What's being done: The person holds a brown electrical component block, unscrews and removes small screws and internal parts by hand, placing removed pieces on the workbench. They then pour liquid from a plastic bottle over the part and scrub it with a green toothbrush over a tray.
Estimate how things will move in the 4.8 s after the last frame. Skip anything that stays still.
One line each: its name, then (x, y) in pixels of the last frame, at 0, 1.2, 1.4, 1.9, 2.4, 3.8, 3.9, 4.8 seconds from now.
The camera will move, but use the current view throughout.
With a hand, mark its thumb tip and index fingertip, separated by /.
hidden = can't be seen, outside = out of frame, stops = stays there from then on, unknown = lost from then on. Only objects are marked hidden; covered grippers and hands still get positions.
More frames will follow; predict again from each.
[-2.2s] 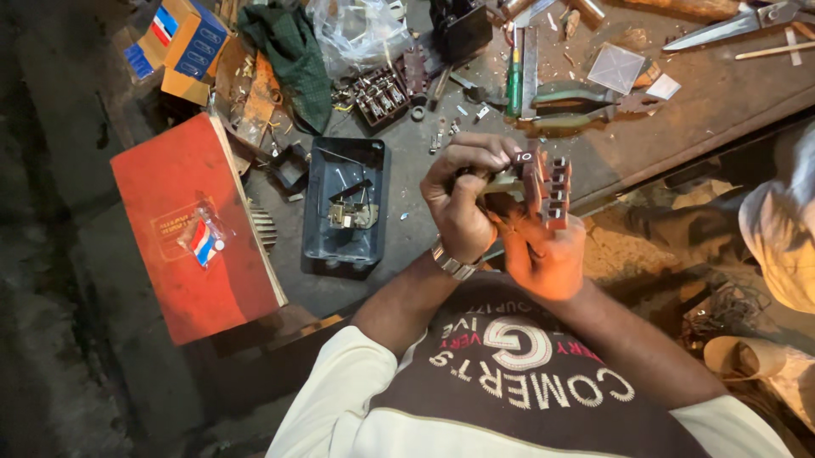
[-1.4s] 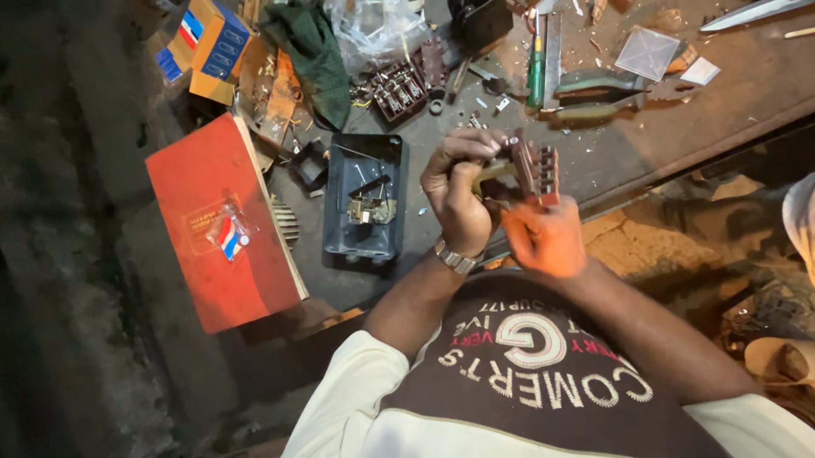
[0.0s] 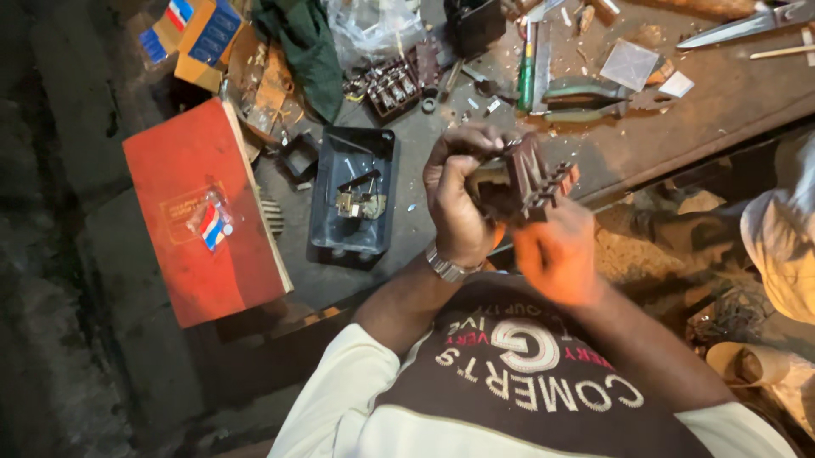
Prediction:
brown electrical component block: (528, 181) (488, 189) (481, 186) (449, 186) (388, 190) (424, 203) (421, 197) (412, 200)
left hand: (474, 162)/(484, 150) (443, 172)/(450, 162) (447, 175)/(456, 165) (417, 177)/(421, 165) (348, 188)/(351, 179) (385, 191)/(387, 180) (386, 187)/(388, 176) (373, 195)/(382, 185)
right hand: (518, 225)/(511, 214) (490, 239)/(485, 221) (489, 236)/(468, 207) (472, 239)/(469, 236) (426, 244)/(405, 225) (440, 248)/(436, 237) (444, 246)/(438, 233) (437, 256)/(434, 243)

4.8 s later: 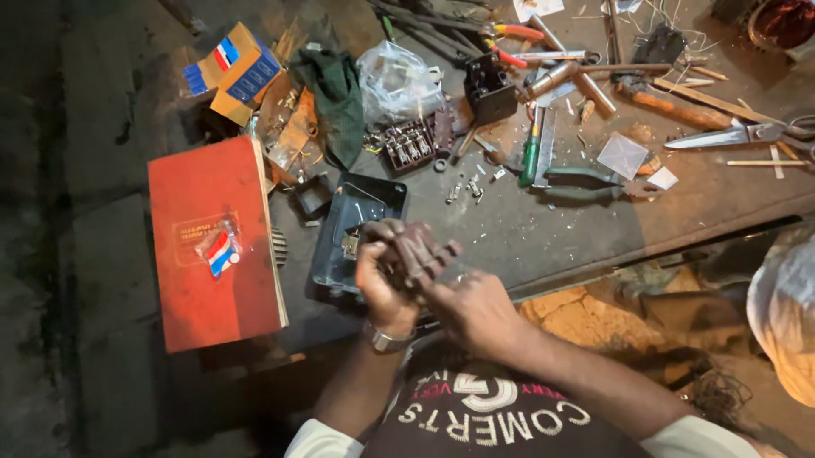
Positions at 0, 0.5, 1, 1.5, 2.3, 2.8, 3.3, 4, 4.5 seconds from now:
brown electrical component block: (418, 254) (415, 256) (401, 244) (424, 242) (440, 253) (449, 248) (455, 250) (440, 258) (460, 247)
left hand: (381, 245)/(391, 238) (379, 244)/(388, 234) (375, 240)/(386, 231) (392, 230)/(406, 226) (400, 233)/(411, 227) (407, 228)/(418, 224) (410, 228)/(419, 227) (400, 239)/(409, 237) (414, 228)/(423, 220)
right hand: (434, 310)/(433, 297) (438, 310)/(430, 294) (435, 301)/(421, 282) (445, 292)/(436, 281) (448, 303)/(442, 292) (458, 293)/(455, 288) (455, 289)/(459, 291) (448, 297)/(436, 273) (463, 289)/(466, 288)

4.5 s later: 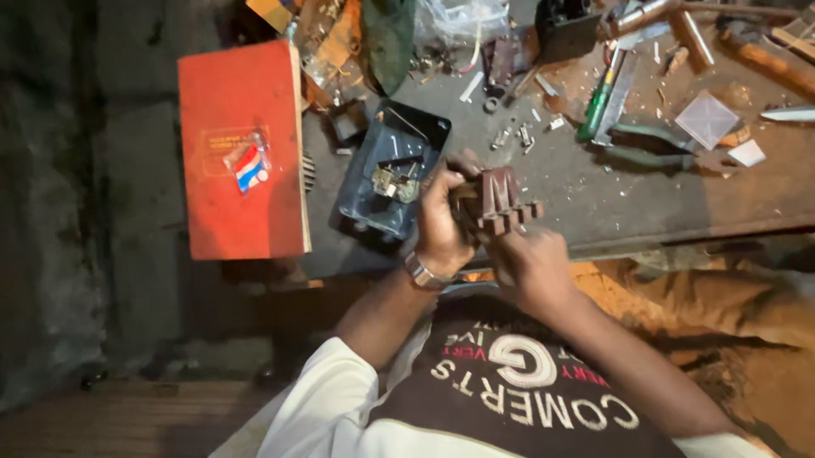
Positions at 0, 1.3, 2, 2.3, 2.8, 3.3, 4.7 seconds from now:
brown electrical component block: (499, 200) (540, 225) (526, 152) (504, 169) (472, 191) (454, 208) (499, 195)
small piece of brown sandpaper: hidden (553, 172) (572, 83) (550, 122) hidden hidden hidden
left hand: (452, 172)/(463, 165) (511, 199)/(538, 203) (481, 191)/(475, 120) (460, 165)/(482, 153) (416, 151)/(469, 171) (407, 175)/(431, 202) (462, 169)/(512, 170)
right hand: (493, 245)/(496, 245) (587, 186)/(550, 171) (591, 108)/(558, 122) (569, 148)/(542, 139) (510, 245)/(518, 229) (471, 285)/(464, 251) (506, 263)/(505, 238)

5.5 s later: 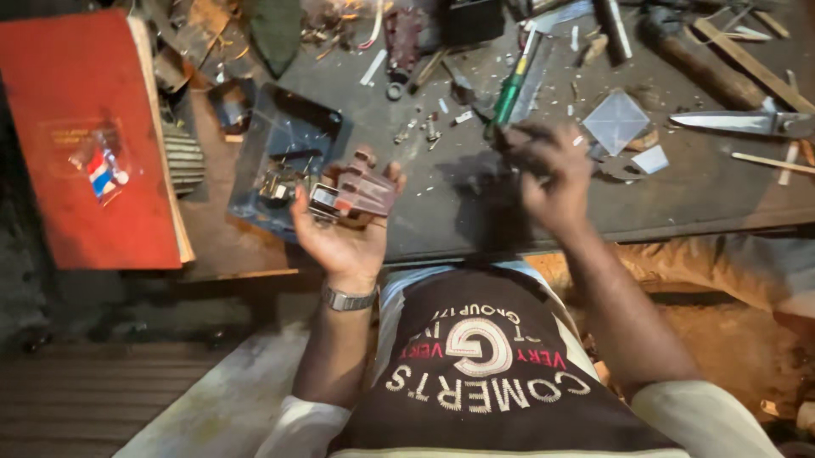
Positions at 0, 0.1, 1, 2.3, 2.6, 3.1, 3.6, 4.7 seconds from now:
brown electrical component block: (357, 192) (360, 204) (301, 210) (352, 206) (348, 200) (349, 193) (335, 198) (307, 208)
small piece of brown sandpaper: (512, 146) (521, 126) (432, 163) (374, 269) hidden hidden hidden hidden
left hand: (298, 191)/(339, 170) (301, 195)/(341, 178) (245, 175)/(284, 191) (308, 171)/(333, 192) (314, 162)/(346, 173) (306, 157)/(345, 162) (283, 153)/(303, 179) (268, 172)/(299, 193)
right hand: (528, 169)/(513, 147) (528, 140)/(523, 127) (439, 178)/(444, 165) (371, 272)/(364, 232) (372, 276)/(364, 235) (374, 261)/(357, 214) (352, 251)/(304, 194) (364, 265)/(322, 203)

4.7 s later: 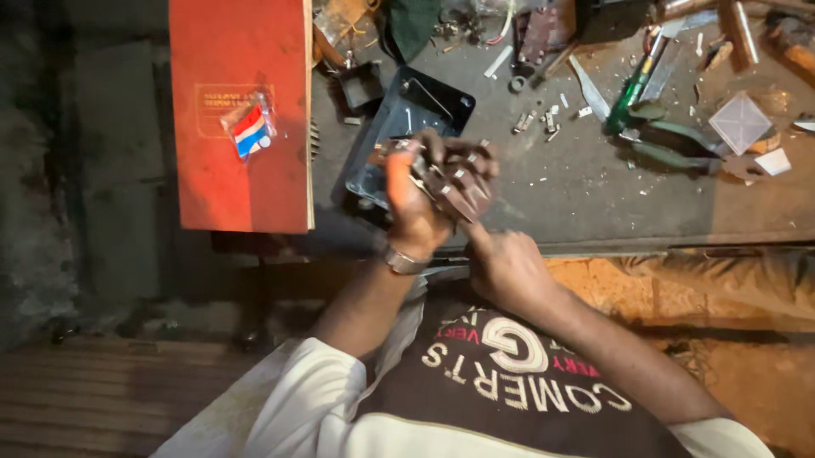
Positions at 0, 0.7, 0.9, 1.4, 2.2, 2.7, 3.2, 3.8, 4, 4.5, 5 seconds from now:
brown electrical component block: (452, 182) (473, 184) (490, 186) (456, 162) (444, 160) (458, 171) (468, 181) (476, 181) (472, 185) (464, 179) (457, 184)
left hand: (421, 144)/(446, 167) (432, 146)/(457, 161) (437, 142)/(462, 160) (407, 127)/(437, 140) (396, 135)/(445, 137) (402, 149)/(429, 164) (411, 154)/(434, 176) (419, 162)/(434, 178) (419, 157)/(429, 180) (410, 153)/(416, 182) (410, 162)/(419, 183)
right hand: (480, 250)/(453, 183) (482, 238)/(454, 181) (482, 234)/(460, 180) (477, 236)/(454, 189) (465, 245)/(452, 194) (450, 212)/(440, 185) (447, 207)/(439, 194) (468, 207)/(450, 192) (459, 216)/(441, 203) (465, 208)/(444, 188) (448, 228)/(429, 205)

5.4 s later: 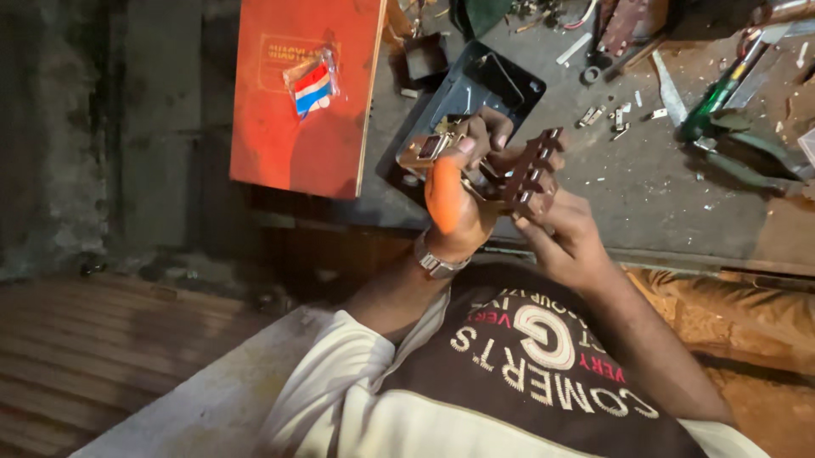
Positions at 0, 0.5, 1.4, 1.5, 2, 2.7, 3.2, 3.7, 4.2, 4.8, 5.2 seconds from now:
brown electrical component block: (517, 172) (515, 172) (530, 177) (526, 179) (518, 169) (543, 172) (558, 209) (541, 190) (559, 156) (587, 173) (567, 159)
left hand: (465, 147)/(473, 168) (459, 144)/(468, 162) (479, 147)/(482, 169) (476, 144)/(476, 172) (464, 144)/(472, 158) (485, 154)/(519, 143) (521, 167)/(568, 189) (555, 186)/(570, 169) (518, 149)/(553, 140) (541, 134)/(577, 126) (529, 121)/(575, 137)
right hand: (520, 217)/(507, 198) (524, 206)/(533, 199) (512, 203)/(511, 189) (503, 210)/(494, 197) (503, 203)/(500, 184) (524, 205)/(526, 195) (604, 235)/(593, 221) (648, 190)/(678, 153) (586, 205)/(581, 199) (578, 185)/(585, 172) (545, 217)/(550, 194)

